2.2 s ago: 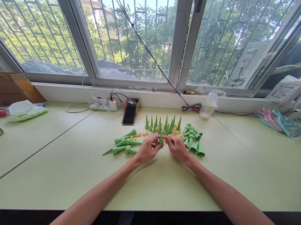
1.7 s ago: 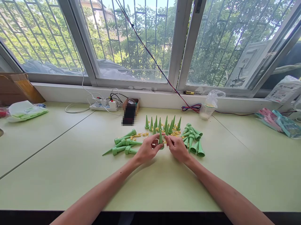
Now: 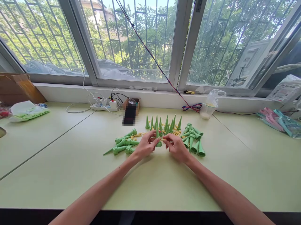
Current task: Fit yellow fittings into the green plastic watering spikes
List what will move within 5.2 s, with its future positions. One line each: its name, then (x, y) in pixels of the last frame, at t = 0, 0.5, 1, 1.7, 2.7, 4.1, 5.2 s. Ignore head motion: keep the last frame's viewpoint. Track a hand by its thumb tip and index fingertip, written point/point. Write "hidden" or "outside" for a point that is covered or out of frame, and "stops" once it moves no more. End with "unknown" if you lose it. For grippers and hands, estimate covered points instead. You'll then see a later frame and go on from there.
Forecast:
right hand: (163, 140)/(163, 141) (164, 140)/(165, 145) (164, 139)/(167, 147) (165, 138)/(168, 147) (164, 140)/(167, 145) (162, 142)/(160, 139) (163, 143)/(165, 149)

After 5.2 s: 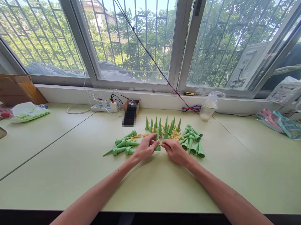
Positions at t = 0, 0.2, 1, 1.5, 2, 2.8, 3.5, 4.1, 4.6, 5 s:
right hand: (162, 144)/(164, 150) (163, 143)/(165, 149) (164, 140)/(168, 151) (161, 143)/(161, 140) (163, 143)/(163, 145) (163, 141)/(166, 147) (162, 143)/(160, 143) (163, 142)/(161, 146) (164, 142)/(167, 149) (165, 140)/(166, 149)

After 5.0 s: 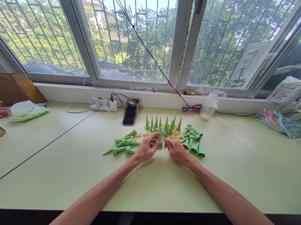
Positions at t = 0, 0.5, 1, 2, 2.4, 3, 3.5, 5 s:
right hand: (165, 140)/(166, 149) (163, 141)/(163, 144) (163, 143)/(161, 139) (164, 141)/(166, 147) (165, 140)/(171, 148) (164, 140)/(169, 148) (162, 142)/(160, 139) (163, 143)/(162, 146)

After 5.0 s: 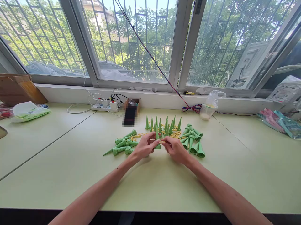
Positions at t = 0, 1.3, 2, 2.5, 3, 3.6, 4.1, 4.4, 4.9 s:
green plastic watering spike: (158, 140) (160, 140) (158, 139) (159, 139) (162, 140) (164, 142) (158, 138) (158, 138) (159, 140)
left hand: (163, 139)/(161, 136) (163, 142)/(164, 136) (163, 139)/(162, 134) (163, 140)/(162, 135) (164, 143)/(164, 138) (164, 146)/(167, 141) (162, 139)/(161, 134) (162, 138)/(162, 133) (163, 141)/(162, 136)
right hand: (163, 143)/(162, 146) (165, 139)/(169, 149) (163, 141)/(162, 143) (164, 141)/(166, 146) (166, 138)/(169, 148) (165, 138)/(171, 151) (164, 138)/(163, 139) (164, 140)/(161, 139) (164, 141)/(164, 145)

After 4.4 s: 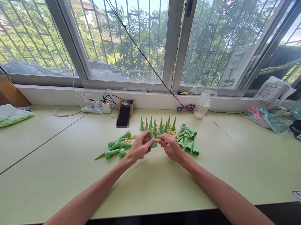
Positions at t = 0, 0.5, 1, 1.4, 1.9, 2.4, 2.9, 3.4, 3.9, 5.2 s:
left hand: (157, 138)/(156, 133) (158, 141)/(157, 137) (159, 143)/(159, 136) (158, 145)/(161, 139) (157, 139)/(156, 134) (158, 142)/(156, 138) (157, 143)/(158, 138) (158, 145)/(159, 142) (158, 145)/(160, 139) (157, 141)/(157, 138)
right hand: (159, 141)/(156, 140) (159, 142)/(159, 146) (160, 139)/(164, 149) (160, 139)/(164, 149) (158, 139)/(161, 145) (159, 142)/(165, 148) (159, 141)/(166, 149) (160, 139)/(166, 150) (160, 139)/(164, 149) (158, 144)/(162, 150)

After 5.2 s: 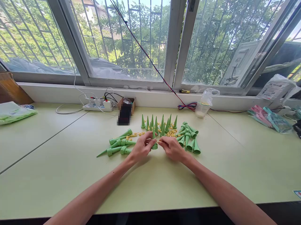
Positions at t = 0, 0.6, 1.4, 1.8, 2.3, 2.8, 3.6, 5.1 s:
small yellow fitting: (159, 142) (159, 143) (158, 144) (157, 146) (162, 148) (162, 149) stops
left hand: (158, 139)/(158, 136) (158, 141)/(159, 137) (158, 137)/(160, 137) (159, 138)/(161, 140) (157, 137)/(160, 141) (158, 138)/(158, 144) stops
right hand: (159, 142)/(163, 148) (158, 138)/(162, 146) (156, 146)/(163, 150) (155, 146)/(163, 153) (158, 143)/(160, 152) (157, 145)/(161, 154) (158, 147)/(160, 156) (158, 148)/(164, 157)

